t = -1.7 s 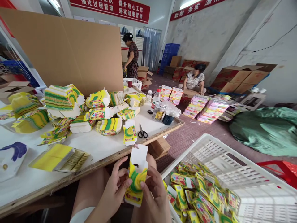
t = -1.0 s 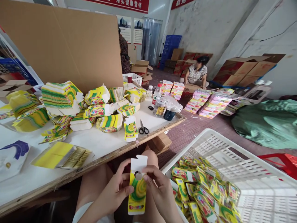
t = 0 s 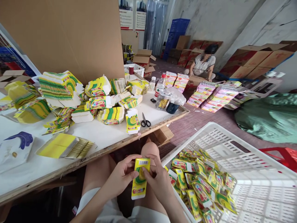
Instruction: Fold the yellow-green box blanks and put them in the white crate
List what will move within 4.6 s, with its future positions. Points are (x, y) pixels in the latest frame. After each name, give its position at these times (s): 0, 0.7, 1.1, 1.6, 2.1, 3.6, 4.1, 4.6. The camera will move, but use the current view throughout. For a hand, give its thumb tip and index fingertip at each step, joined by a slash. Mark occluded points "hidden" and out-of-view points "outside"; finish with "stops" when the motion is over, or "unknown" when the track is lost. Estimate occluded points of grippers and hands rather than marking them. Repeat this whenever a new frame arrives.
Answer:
yellow-green box blank: (140, 178) (185, 170) hidden hidden hidden hidden hidden hidden
yellow-green box blank: (133, 121) (133, 121) (136, 131) (134, 166) (138, 165) (133, 179) (144, 184) hidden
left hand: (141, 172)/(143, 157) (142, 144)/(141, 129) (128, 144)/(134, 139) (128, 160)/(139, 155) (137, 160)/(138, 156) (134, 172)/(137, 156) (145, 177)/(147, 163) (132, 132)/(135, 128)
right hand: (142, 167)/(143, 157) (175, 164)/(175, 160) (161, 159)/(154, 158) (141, 166)/(140, 166) (140, 167)/(141, 171) (139, 169)/(138, 158) (148, 166)/(147, 163) (162, 167)/(160, 164)

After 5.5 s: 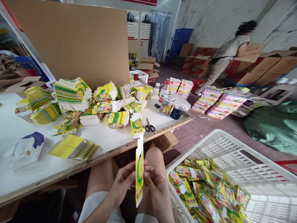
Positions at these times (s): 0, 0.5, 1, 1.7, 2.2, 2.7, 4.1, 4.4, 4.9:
yellow-green box blank: (140, 172) (135, 169) (138, 175) (136, 197) (133, 191) (132, 189) (197, 189) hidden hidden
yellow-green box blank: (137, 125) (137, 125) (137, 125) (137, 125) (137, 125) (137, 125) (137, 125) (137, 126) (151, 158)
left hand: (134, 169)/(142, 160) (135, 168)/(141, 166) (134, 175)/(133, 156) (136, 193)/(137, 163) (135, 184)/(139, 168) (135, 183)/(137, 165) (144, 144)/(144, 132) (136, 136)/(138, 132) (134, 188)/(142, 181)
right hand: (144, 171)/(143, 169) (141, 174)/(141, 176) (144, 175)/(146, 160) (147, 174)/(144, 171) (139, 179)/(137, 168) (138, 176)/(139, 166) (197, 176)/(200, 169) (176, 174)/(173, 172) (155, 167)/(151, 165)

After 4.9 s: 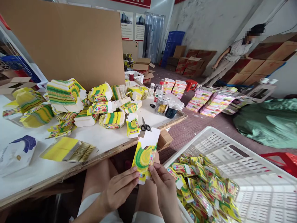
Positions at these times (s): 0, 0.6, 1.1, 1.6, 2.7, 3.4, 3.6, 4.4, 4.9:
yellow-green box blank: (145, 155) (123, 177) (127, 171) (124, 178) (121, 184) (119, 184) (118, 186) (128, 183) hidden
left hand: (130, 187)/(138, 179) (121, 171)/(131, 164) (125, 168)/(121, 152) (124, 177)/(126, 163) (126, 181)/(129, 166) (122, 180)/(126, 164) (121, 179)/(124, 163) (135, 173)/(138, 164) (136, 135)/(137, 132)
right hand: (150, 165)/(146, 164) (132, 175)/(131, 172) (132, 174)/(133, 173) (134, 172)/(133, 163) (138, 174)/(133, 167) (130, 174)/(130, 163) (127, 175)/(128, 163) (141, 169)/(141, 168) unknown

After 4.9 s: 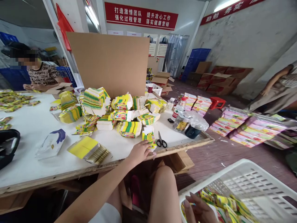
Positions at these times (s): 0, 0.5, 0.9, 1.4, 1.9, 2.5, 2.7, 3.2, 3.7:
yellow-green box blank: (149, 138) (144, 140) (137, 176) (125, 187) (129, 184) (129, 196) (129, 195) (125, 196) (123, 200)
left hand: (152, 149)/(154, 146) (138, 161)/(144, 156) (122, 180)/(124, 162) (118, 184)/(127, 180) (127, 181)/(128, 172) (124, 202)/(127, 184) (123, 203)/(127, 176) (122, 192)/(125, 174) (122, 192)/(125, 172)

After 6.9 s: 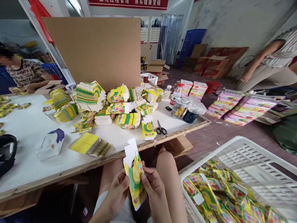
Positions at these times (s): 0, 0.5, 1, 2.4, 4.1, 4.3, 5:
yellow-green box blank: (135, 176) (136, 175) (138, 187) (137, 189) (205, 191) stops
yellow-green box blank: (148, 128) (148, 128) (148, 128) (148, 128) (147, 166) (142, 171) (136, 177)
left hand: (130, 176)/(136, 168) (135, 172)/(134, 165) (136, 186)/(134, 173) (136, 182)/(137, 166) (140, 194)/(141, 178) (129, 178)/(127, 159) (134, 174)/(141, 169)
right hand: (142, 175)/(141, 170) (141, 176)/(140, 179) (145, 178)/(142, 174) (143, 171)/(139, 166) (151, 171)/(149, 167) (148, 173)/(148, 167) (141, 180)/(140, 178)

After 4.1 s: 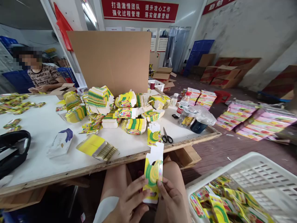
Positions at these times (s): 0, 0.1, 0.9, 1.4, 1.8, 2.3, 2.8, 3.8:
yellow-green box blank: (153, 175) (148, 180) (142, 185) (145, 187) (144, 200) (144, 207) (142, 203) (141, 201)
left hand: (145, 204)/(147, 187) (135, 186)/(133, 165) (140, 181)/(147, 177) (141, 188)/(136, 170) (140, 202)/(140, 180) (143, 205)/(143, 177) (138, 202)/(143, 180) (141, 199)/(140, 176)
right hand: (157, 180)/(155, 175) (154, 183)/(154, 175) (147, 189)/(144, 186) (149, 187)/(152, 179) (150, 190)/(149, 182) (154, 188)/(151, 177) (147, 191)/(147, 181) (146, 190)/(146, 178)

